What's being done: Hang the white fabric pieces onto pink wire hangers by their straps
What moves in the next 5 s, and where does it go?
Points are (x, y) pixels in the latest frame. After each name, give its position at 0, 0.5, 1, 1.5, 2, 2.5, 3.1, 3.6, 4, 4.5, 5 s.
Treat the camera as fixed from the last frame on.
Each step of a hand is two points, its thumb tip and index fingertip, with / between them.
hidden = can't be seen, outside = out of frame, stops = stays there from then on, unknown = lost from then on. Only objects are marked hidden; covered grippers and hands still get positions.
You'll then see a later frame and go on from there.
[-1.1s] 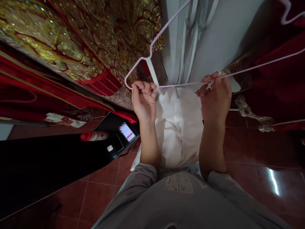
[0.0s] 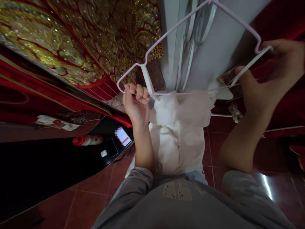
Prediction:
pink wire hanger: (200, 91) (196, 91) (197, 91) (199, 90) (192, 91) (190, 89) (193, 91) (195, 90) (202, 90) (205, 89) (207, 90)
white fabric piece with straps: (177, 129) (175, 132) (173, 131) (174, 129) (174, 131) (176, 129) (177, 128) (177, 128) (176, 132) (171, 131) (171, 131)
left hand: (121, 76)/(133, 94) (125, 76)/(135, 94) (157, 95)/(161, 101) (109, 80)/(115, 72) (151, 88)/(157, 95) (148, 86)/(152, 94) (147, 85)/(151, 94) (148, 83)/(152, 94) (151, 83)/(155, 94) (132, 95)/(131, 89) (146, 92)/(136, 80)
right hand: (235, 75)/(266, 44) (200, 98)/(197, 89) (208, 88)/(199, 96) (208, 87)/(200, 94) (203, 89)/(197, 93) (232, 92)/(244, 81) (236, 81)/(234, 77) (297, 90)/(299, 69) (210, 89)/(202, 87) (213, 83)/(204, 91) (207, 86)/(199, 94)

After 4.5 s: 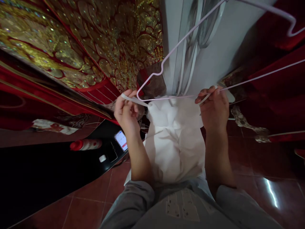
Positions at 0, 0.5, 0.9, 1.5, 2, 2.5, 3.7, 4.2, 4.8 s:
pink wire hanger: (210, 93) (212, 94) (207, 94) (204, 94) (202, 99) (196, 97) (201, 94) (199, 93) (198, 94)
white fabric piece with straps: (174, 137) (175, 138) (174, 140) (180, 137) (180, 137) (182, 136) (179, 139) (178, 136) (182, 136)
left hand: (133, 99)/(132, 93) (148, 96)/(137, 84) (147, 67)/(146, 82) (159, 94)/(159, 95) (150, 88)/(148, 90) (149, 86)/(143, 88) (163, 101)/(162, 106) (116, 90)/(114, 82) (154, 89)/(159, 96)
right hand: (219, 86)/(209, 94) (213, 90)/(204, 97) (213, 89)/(203, 97) (209, 91)/(199, 97) (265, 99)/(284, 86) (240, 80)/(257, 58) (208, 90)/(198, 99) (203, 89)/(195, 97) (225, 97)/(223, 97)

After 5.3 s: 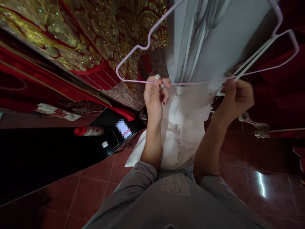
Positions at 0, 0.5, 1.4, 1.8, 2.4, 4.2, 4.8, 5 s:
pink wire hanger: (200, 83) (203, 84) (209, 84) (202, 86) (201, 87) (208, 85) (212, 80) (205, 82)
left hand: (155, 75)/(160, 86) (155, 77)/(160, 86) (123, 84)/(119, 81) (138, 68)/(134, 65) (149, 57)/(151, 49) (113, 65)/(120, 59) (121, 69)/(126, 64) (132, 72)/(140, 72)
right hand: (230, 84)/(226, 86) (277, 48)/(262, 45) (228, 76)/(217, 84) (218, 80)/(208, 87) (223, 80)/(214, 86) (274, 91)/(289, 79) (242, 73)/(227, 78) (237, 74)/(224, 83)

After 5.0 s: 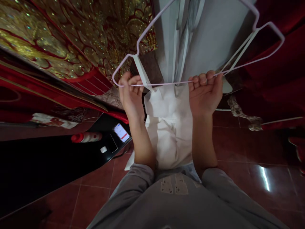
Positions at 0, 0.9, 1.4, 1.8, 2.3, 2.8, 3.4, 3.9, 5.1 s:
pink wire hanger: (193, 81) (192, 83) (185, 84) (181, 84) (188, 84) (197, 85) (200, 84) (197, 84) (191, 81)
left hand: (123, 77)/(131, 76) (127, 83)/(127, 80) (130, 76)/(132, 80) (128, 76)/(131, 81) (131, 80)/(134, 82) (131, 80)/(139, 83) (132, 84)/(125, 79) (125, 55)/(133, 72) (94, 76)/(126, 93)
right hand: (221, 72)/(210, 81) (223, 70)/(207, 82) (233, 79)/(226, 87) (231, 77)/(230, 80) (267, 77)/(270, 67) (219, 72)/(209, 82) (225, 69)/(215, 78) (218, 73)/(210, 79) (260, 54)/(277, 39)

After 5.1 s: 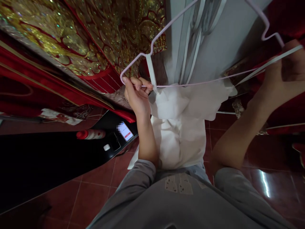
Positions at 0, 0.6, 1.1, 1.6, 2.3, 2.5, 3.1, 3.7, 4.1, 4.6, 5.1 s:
pink wire hanger: (203, 83) (197, 85) (196, 86) (195, 87) (202, 85) (203, 83) (204, 82) (203, 82) (200, 83) (206, 82) (206, 82)
left hand: (109, 75)/(137, 92) (108, 71)/(127, 86) (109, 67)/(126, 83) (116, 70)/(131, 86) (153, 80)/(155, 84) (164, 88)/(165, 91) (139, 81)/(140, 80) (149, 77)/(154, 86) (145, 76)/(153, 86) (150, 78)/(156, 88) (147, 79)/(155, 88)
right hand: (272, 59)/(291, 45) (260, 57)/(266, 59) (254, 56)/(250, 57) unknown

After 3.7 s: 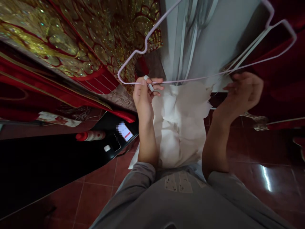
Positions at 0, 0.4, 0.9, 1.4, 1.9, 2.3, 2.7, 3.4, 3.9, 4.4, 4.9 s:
pink wire hanger: (200, 78) (197, 79) (203, 79) (203, 78) (205, 81) (208, 79) (208, 80) (204, 81) (202, 82) stops
left hand: (143, 76)/(149, 85) (140, 75)/(149, 85) (145, 76)/(152, 87) (143, 77)/(151, 87) (152, 80)/(157, 89) (129, 88)/(127, 81) (157, 71)/(151, 62) (156, 80)/(147, 80) (150, 76)/(149, 80) (145, 75)/(141, 76) (150, 73)/(140, 75)
right hand: (245, 78)/(240, 77) (225, 77)/(224, 82) outside/(301, 12) (294, 72)/(304, 42) (215, 69)/(209, 75) (221, 65)/(212, 78) (235, 60)/(213, 77) (223, 63)/(207, 79) (256, 79)/(243, 69) unknown

